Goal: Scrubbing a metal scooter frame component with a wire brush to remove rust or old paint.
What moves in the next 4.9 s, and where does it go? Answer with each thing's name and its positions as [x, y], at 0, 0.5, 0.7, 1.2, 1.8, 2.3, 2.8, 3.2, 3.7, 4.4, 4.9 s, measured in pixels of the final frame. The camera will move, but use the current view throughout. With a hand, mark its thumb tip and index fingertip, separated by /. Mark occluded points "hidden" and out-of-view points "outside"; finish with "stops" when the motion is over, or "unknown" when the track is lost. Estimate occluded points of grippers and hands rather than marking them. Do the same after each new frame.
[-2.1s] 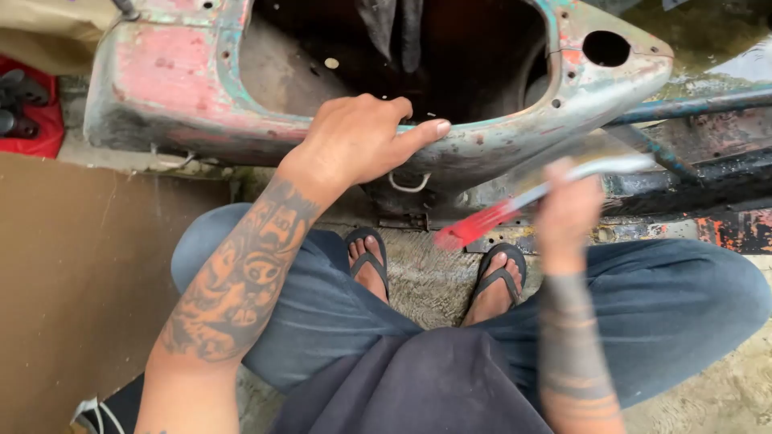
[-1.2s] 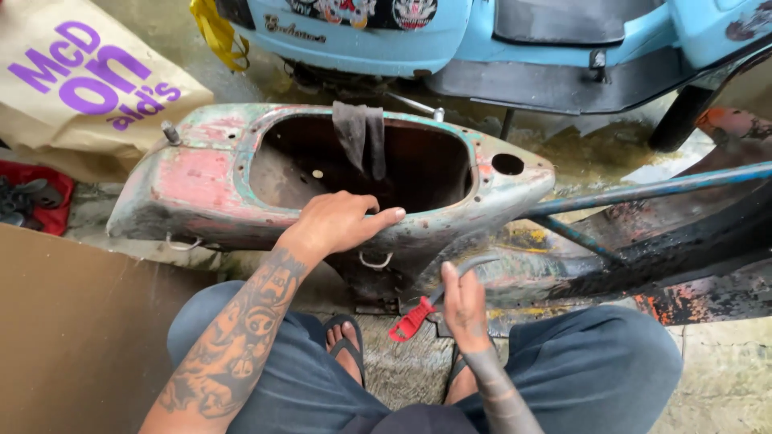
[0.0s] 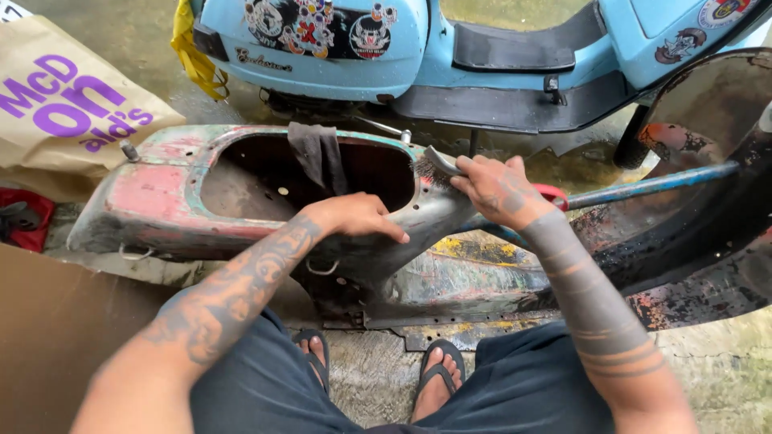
wire brush with red handle: [492, 181] [490, 177] [494, 177] [493, 174] [497, 173] [490, 193] [511, 176] [476, 190] [499, 185] [493, 191] [489, 181]
left hand: [403, 243]/[386, 237] [400, 234]/[380, 228] [400, 230]/[382, 224] [389, 231]/[373, 227] [387, 240]/[371, 235] [376, 240]/[365, 233] [372, 242]/[365, 231] [374, 243]/[368, 232] [373, 244]/[365, 234] [360, 244]/[342, 225] [362, 247]/[345, 227]
right hand: [455, 183]/[465, 180] [450, 183]/[462, 176] [453, 183]/[464, 176] [452, 185]/[465, 173] [451, 188]/[470, 184] [438, 212]/[455, 205] [460, 188]/[477, 185] [435, 207]/[451, 201] [443, 197]/[462, 191] [443, 206]/[459, 204] [438, 195]/[456, 191]

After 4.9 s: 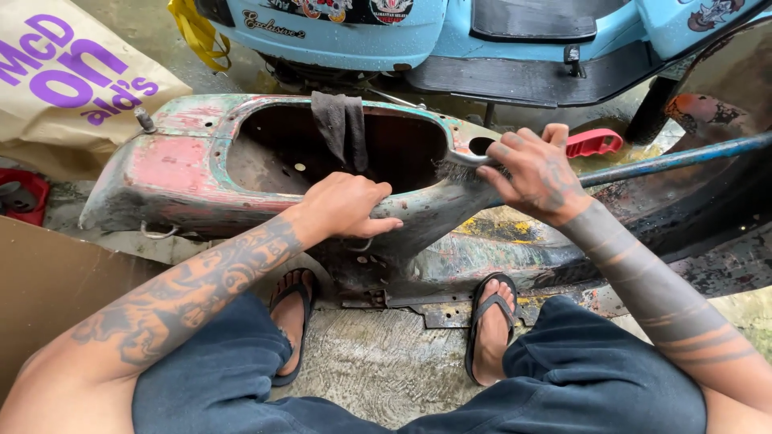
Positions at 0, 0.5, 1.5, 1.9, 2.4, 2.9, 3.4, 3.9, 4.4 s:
wire brush with red handle: [532, 151] [525, 154] [550, 149] [557, 150] [539, 150] [547, 151] [550, 150] [535, 157] [549, 150]
right hand: [477, 167]/[495, 162] [474, 168]/[491, 164] [495, 152]/[515, 152] [497, 151]/[520, 151] [481, 159]/[501, 157] [485, 156]/[508, 155] [490, 153]/[511, 153] [478, 165]/[499, 163] [488, 155]/[512, 150]

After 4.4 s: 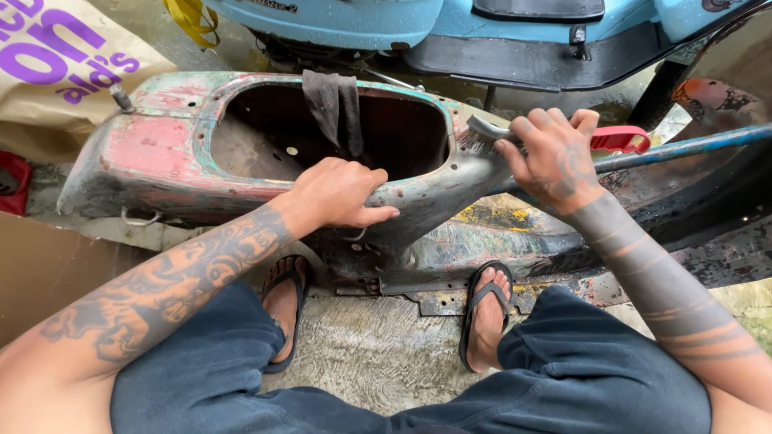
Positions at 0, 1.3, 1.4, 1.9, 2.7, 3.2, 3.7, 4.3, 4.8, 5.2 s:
left hand: [389, 213]/[368, 191] [395, 210]/[366, 187] [395, 210]/[366, 188] [394, 209]/[366, 187] [395, 210]/[366, 188] [502, 280]/[545, 246] [545, 360]/[603, 321] [516, 351]/[582, 307] [509, 385]/[609, 349] [513, 399]/[635, 371]
right hand: [492, 141]/[517, 136] [508, 133]/[527, 136] [490, 150]/[506, 148] [514, 126]/[536, 130] [491, 149]/[509, 147] [506, 145]/[527, 138] [505, 147]/[523, 145] [510, 138]/[531, 140] [501, 140]/[519, 139] [497, 140]/[516, 142]

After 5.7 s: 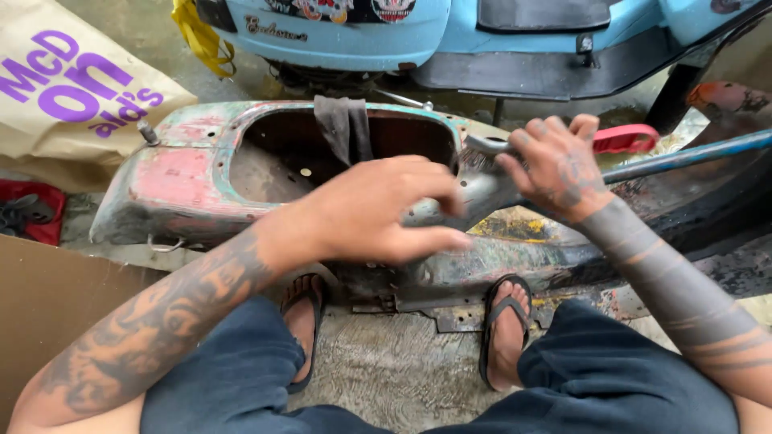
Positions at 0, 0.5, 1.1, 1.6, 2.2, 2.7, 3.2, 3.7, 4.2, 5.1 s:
wire brush with red handle: [558, 142] [589, 117] [524, 153] [529, 159] [536, 167] [574, 147] [575, 142] [551, 150] [563, 152] [559, 156]
left hand: [462, 243]/[449, 219] [397, 218]/[378, 194] [442, 347]/[475, 327] [488, 341]/[512, 328] [512, 308]/[513, 281] [450, 349]/[447, 346] [372, 226]/[365, 200] [361, 229]/[328, 218] stops
right hand: [501, 156]/[519, 151] [526, 126]/[546, 126] [511, 165]/[521, 158] unknown

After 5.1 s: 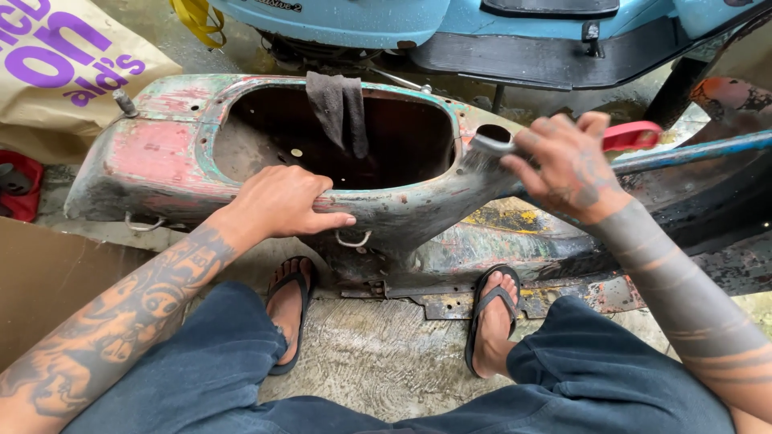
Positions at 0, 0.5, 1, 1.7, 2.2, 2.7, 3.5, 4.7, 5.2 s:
wire brush with red handle: [563, 142] [577, 129] [573, 126] [565, 138] [576, 123] [549, 140] [562, 133] [519, 155] [515, 154]
right hand: [508, 149]/[529, 145] [506, 144]/[528, 140] [503, 141]/[525, 137] [500, 149]/[522, 146] [504, 140]/[526, 136] [489, 157]/[511, 151] [491, 152]/[513, 145] [458, 173]/[479, 163] [449, 175]/[473, 166]

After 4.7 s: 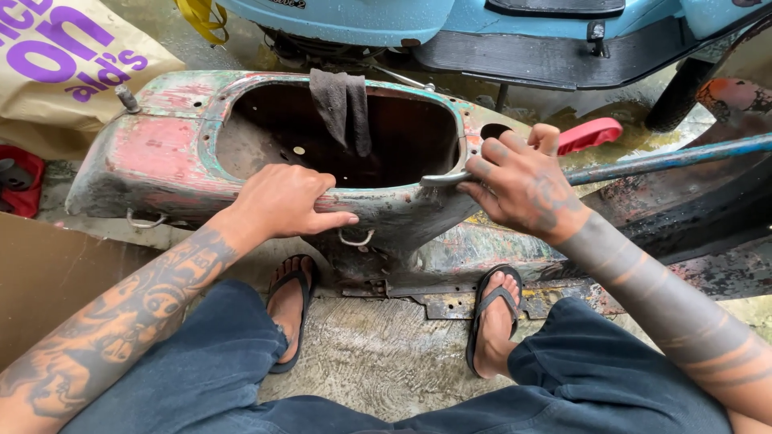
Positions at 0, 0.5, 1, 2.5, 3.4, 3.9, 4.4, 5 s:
wire brush with red handle: [522, 158] [518, 157] [512, 159] [502, 160] [502, 155] [509, 152] [584, 135] [585, 136]
left hand: [347, 221]/[315, 202] [347, 221]/[315, 204] [346, 221]/[315, 203] [349, 222]/[317, 202] [351, 222]/[318, 203] [351, 220]/[319, 202] [381, 234]/[410, 174] [408, 230]/[443, 182]
right hand: [460, 174]/[482, 165] [451, 177]/[476, 168] [446, 183]/[473, 172] [441, 181]/[466, 171] [438, 187]/[464, 172] [457, 171]/[480, 167] [541, 127]/[554, 131] [539, 132]/[550, 130]

